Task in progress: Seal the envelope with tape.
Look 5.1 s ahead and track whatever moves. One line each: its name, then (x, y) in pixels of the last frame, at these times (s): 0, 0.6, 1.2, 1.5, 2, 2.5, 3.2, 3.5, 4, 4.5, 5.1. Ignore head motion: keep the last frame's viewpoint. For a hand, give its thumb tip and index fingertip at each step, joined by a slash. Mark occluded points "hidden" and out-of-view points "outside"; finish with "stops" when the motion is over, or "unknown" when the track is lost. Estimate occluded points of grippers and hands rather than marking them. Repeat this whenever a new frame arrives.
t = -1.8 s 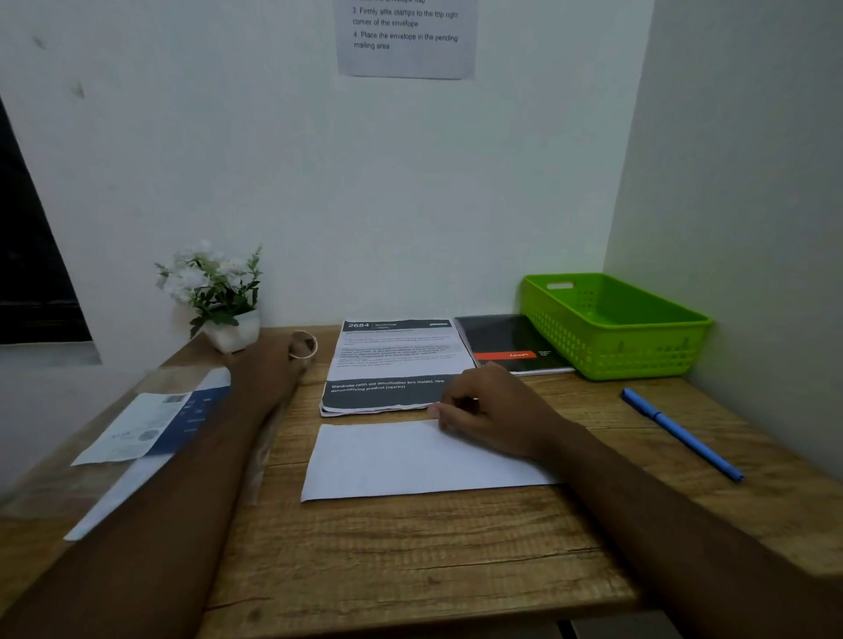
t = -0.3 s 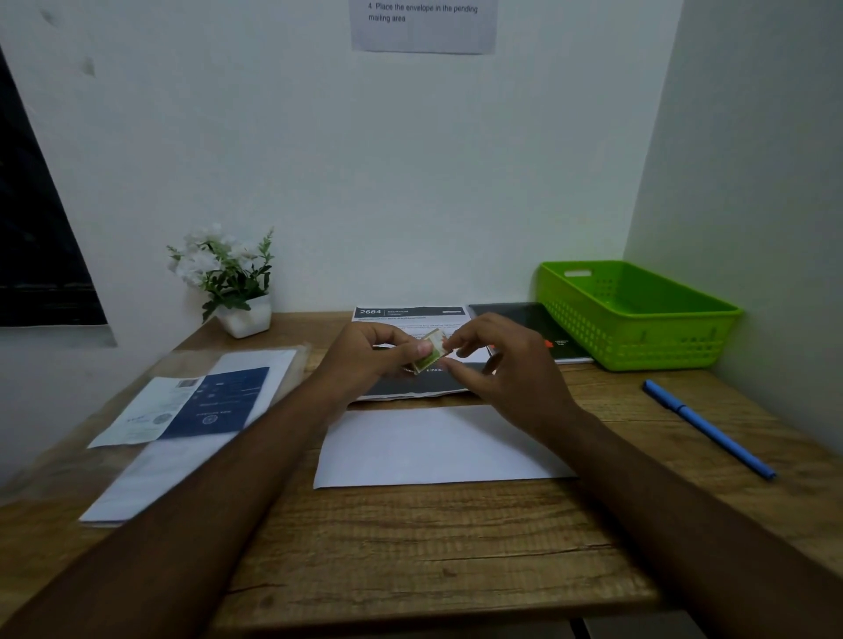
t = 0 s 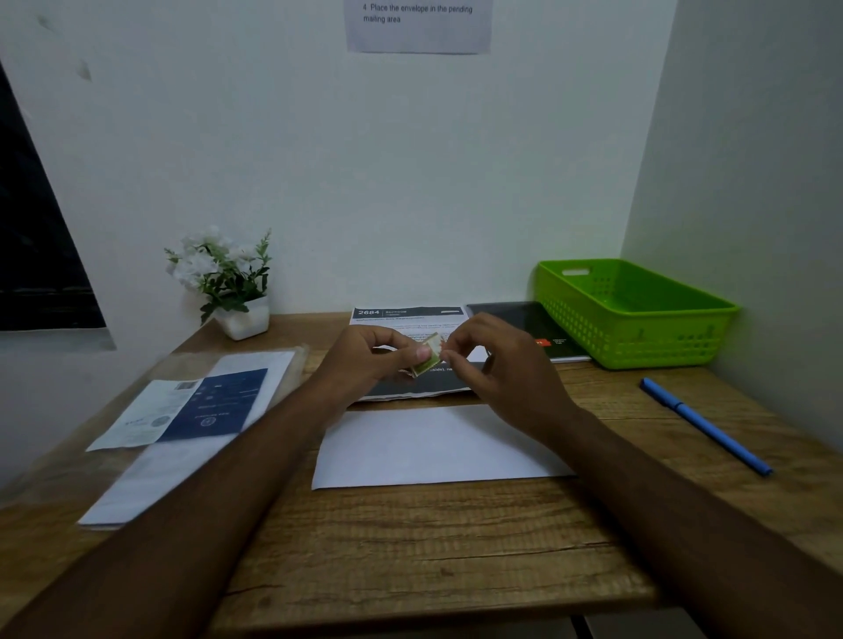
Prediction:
small tape roll: (425, 356) (431, 360) (432, 351) (428, 350) (329, 336) (310, 344) (302, 342) stops
small piece of tape: hidden hidden (479, 316) (481, 314) (468, 318) (445, 345) (437, 358) (447, 353) (451, 362) (455, 358) (577, 403)
left hand: (425, 352)/(422, 356) (431, 362)/(426, 364) (421, 363)/(416, 357) (419, 357)/(413, 351) (331, 342)/(323, 337) (295, 348)/(310, 329) (430, 344)/(430, 349) (432, 354)/(433, 357) (450, 363)/(446, 372) (443, 360)/(443, 376) (522, 426)/(513, 406)
right hand: (448, 352)/(450, 353) (447, 352)/(452, 352) (494, 305)/(493, 311) (499, 302)/(496, 309) (473, 321)/(473, 326) (452, 356)/(447, 346) (444, 364)/(462, 343) (458, 348)/(470, 325) (457, 358)/(463, 337) (466, 354)/(469, 329) (582, 409)/(571, 368)

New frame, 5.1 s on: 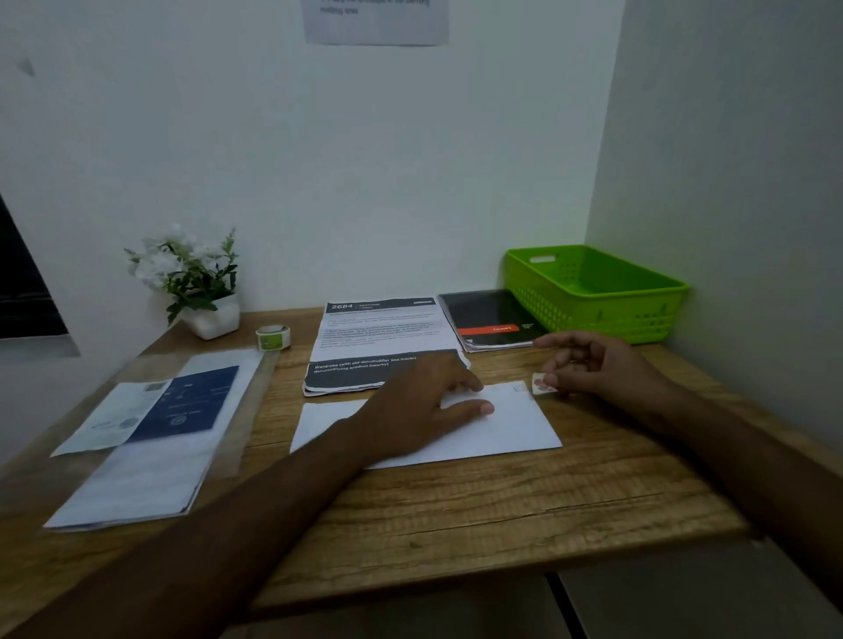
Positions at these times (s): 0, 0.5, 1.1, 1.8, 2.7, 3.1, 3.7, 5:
small piece of tape: (543, 383) (530, 392) (524, 391) (523, 389) (522, 389) (521, 387) (524, 380) (528, 392)
left hand: (490, 407)/(482, 389) (507, 387)/(513, 382) (511, 379)/(516, 381) (505, 375)/(517, 376) (505, 376)/(517, 377) (518, 382)/(521, 380) (511, 380)/(522, 361) (506, 371)/(527, 356)
right hand: (548, 389)/(536, 350) (536, 391)/(537, 343) (528, 393)/(532, 341) (527, 390)/(527, 327) (520, 391)/(531, 332) (516, 390)/(530, 332) (517, 405)/(515, 362) (519, 385)/(532, 390)

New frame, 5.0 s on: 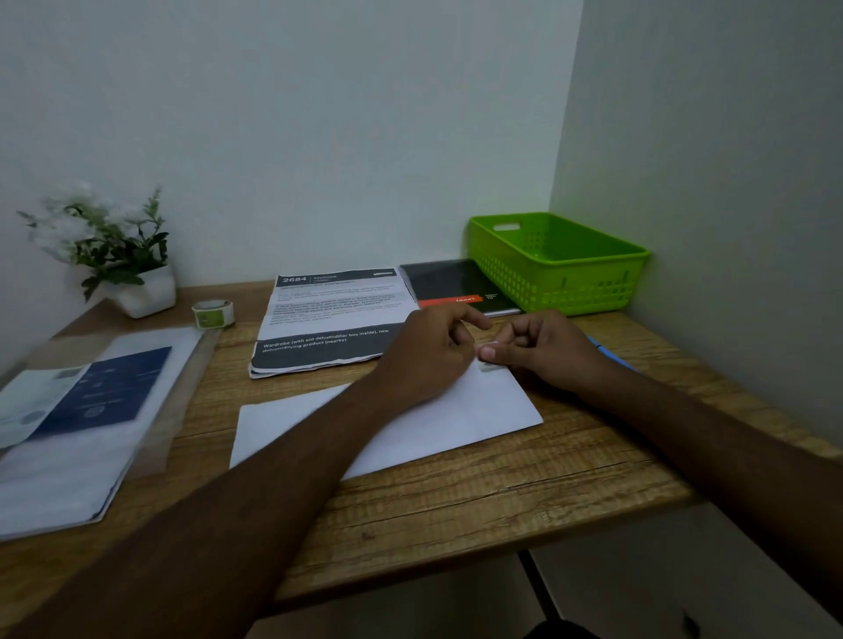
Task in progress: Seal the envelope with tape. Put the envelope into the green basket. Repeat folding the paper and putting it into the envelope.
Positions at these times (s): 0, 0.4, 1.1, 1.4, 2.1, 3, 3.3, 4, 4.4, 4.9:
white envelope: (402, 424) (400, 424) (432, 268) (546, 212) (574, 254) (581, 253) stops
printed paper sheet numbered 2684: (336, 316) (336, 316) (336, 316) (336, 316) (336, 316) (336, 316) (332, 311) (323, 301) (325, 331) (342, 392)
left hand: (466, 342)/(487, 326) (494, 371)/(488, 324) (514, 339)/(514, 314) (593, 313)/(586, 278) (601, 282)/(570, 239) (350, 360)/(347, 337) (311, 367)/(317, 362) (325, 365)/(333, 363) (312, 372)/(325, 356) (243, 330)/(261, 334)
right hand: (479, 356)/(493, 360) (478, 360)/(482, 359) (554, 285)/(558, 290) (629, 253)/(626, 257) (632, 235)/(641, 243) (389, 356)/(389, 329) (376, 339)/(377, 340) (371, 298)/(385, 301) (408, 363)/(421, 361) (427, 531)/(442, 515)

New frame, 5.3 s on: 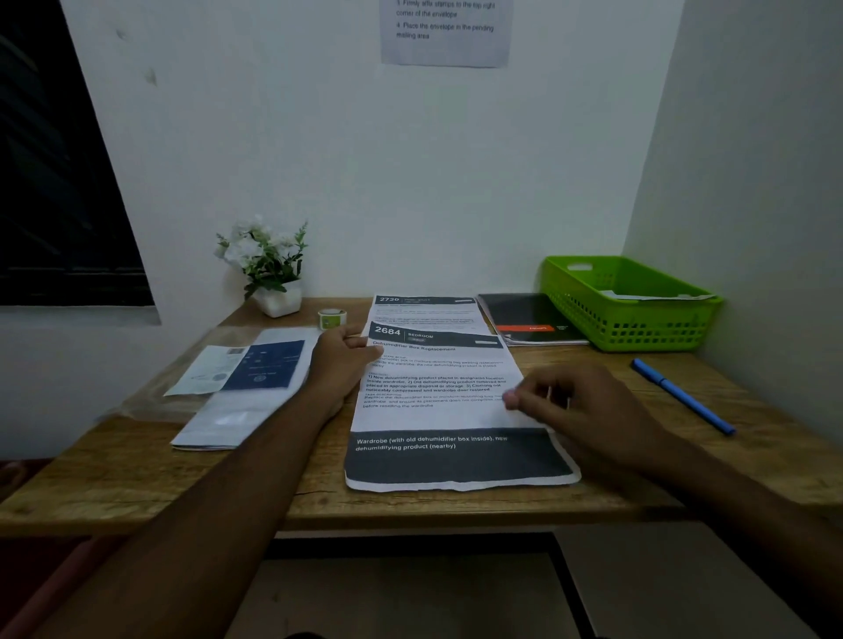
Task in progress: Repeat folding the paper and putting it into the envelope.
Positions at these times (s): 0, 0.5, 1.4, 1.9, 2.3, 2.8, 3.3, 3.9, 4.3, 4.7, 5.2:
printed paper sheet numbered 2684: (445, 395) (450, 396) (462, 403) (451, 409) (455, 421) (457, 419) (465, 414) (451, 429) (451, 425) (454, 418) (446, 400)
left hand: (381, 353)/(363, 330) (383, 367)/(365, 321) (391, 357)/(394, 342) (373, 358)/(378, 345) (350, 362)/(384, 364) (413, 367)/(403, 372) (410, 372)/(403, 358) (407, 381)/(404, 362) (411, 390)/(396, 356) (403, 383)/(385, 364) (395, 376)/(385, 358)
right hand: (503, 388)/(510, 406) (481, 352)/(491, 323) (496, 353)/(499, 316) (503, 347)/(500, 344) (527, 361)/(496, 367) (484, 374)/(477, 361) (482, 349)/(473, 351) (477, 347)/(468, 347) (484, 392)/(484, 357) (489, 383)/(502, 360) (495, 366)/(490, 353)

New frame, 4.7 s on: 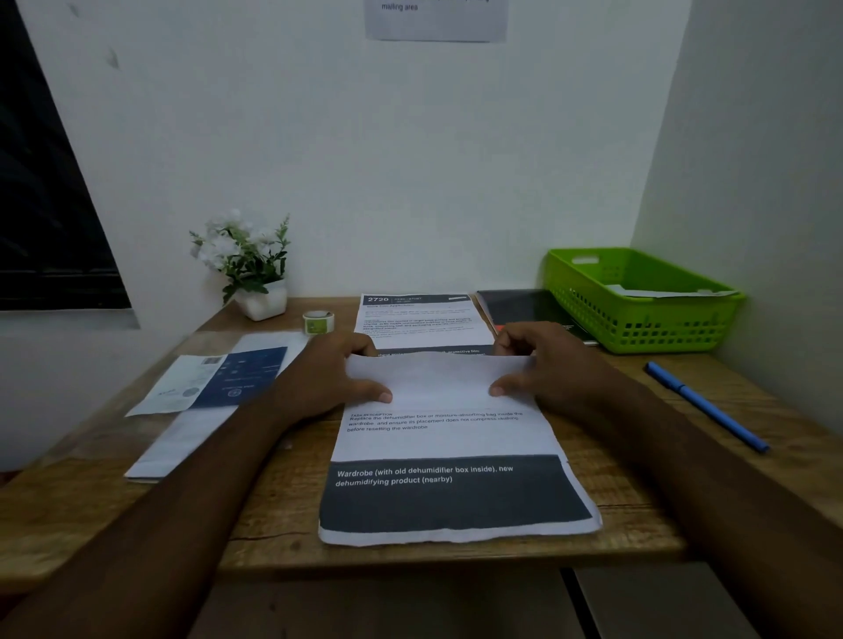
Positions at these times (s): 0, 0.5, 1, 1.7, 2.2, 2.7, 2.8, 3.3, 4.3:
printed paper sheet numbered 2684: (450, 435) (440, 416) (446, 433) (448, 426) (446, 426) (439, 391) (439, 383) (439, 380) (436, 406)
left hand: (394, 396)/(374, 375) (384, 388)/(372, 369) (345, 389)/(386, 393) (388, 431)/(393, 389) (393, 434)/(390, 391) (395, 417)/(383, 368) (394, 408)/(381, 362) (384, 396)/(378, 373) (401, 430)/(404, 386)
right hand: (490, 394)/(504, 369) (496, 375)/(490, 361) (482, 402)/(480, 398) (512, 419)/(496, 387) (516, 431)/(506, 386) (504, 412)/(490, 362) (500, 403)/(488, 349) (506, 393)/(496, 368) (484, 425)/(472, 387)

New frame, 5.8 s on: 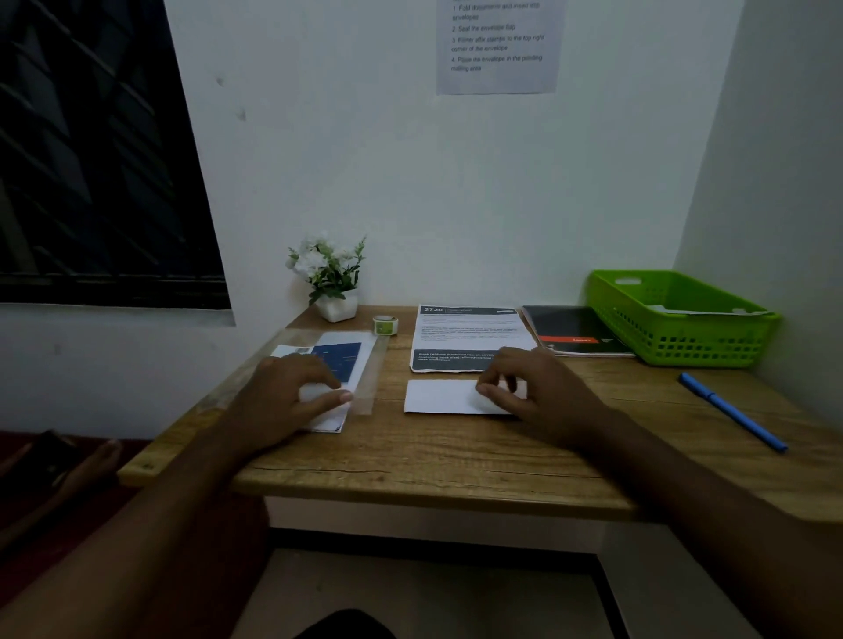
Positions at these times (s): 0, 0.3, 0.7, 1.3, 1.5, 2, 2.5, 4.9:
white envelope: hidden hidden (305, 390) (306, 370) (311, 353) (382, 328) (435, 309) (461, 328)
left hand: (350, 394)/(342, 391) (279, 364)/(288, 378) (284, 373)/(294, 389) (309, 429)/(280, 339) (307, 430)/(281, 343) (343, 354)/(343, 335) (415, 315)/(422, 298) (499, 364)/(503, 285)
right hand: (479, 389)/(478, 392) (343, 427)/(341, 410) (310, 411)/(325, 411) (323, 365)/(335, 367) (342, 344)/(351, 349) (460, 326)/(458, 324) (575, 300)/(547, 308) unknown

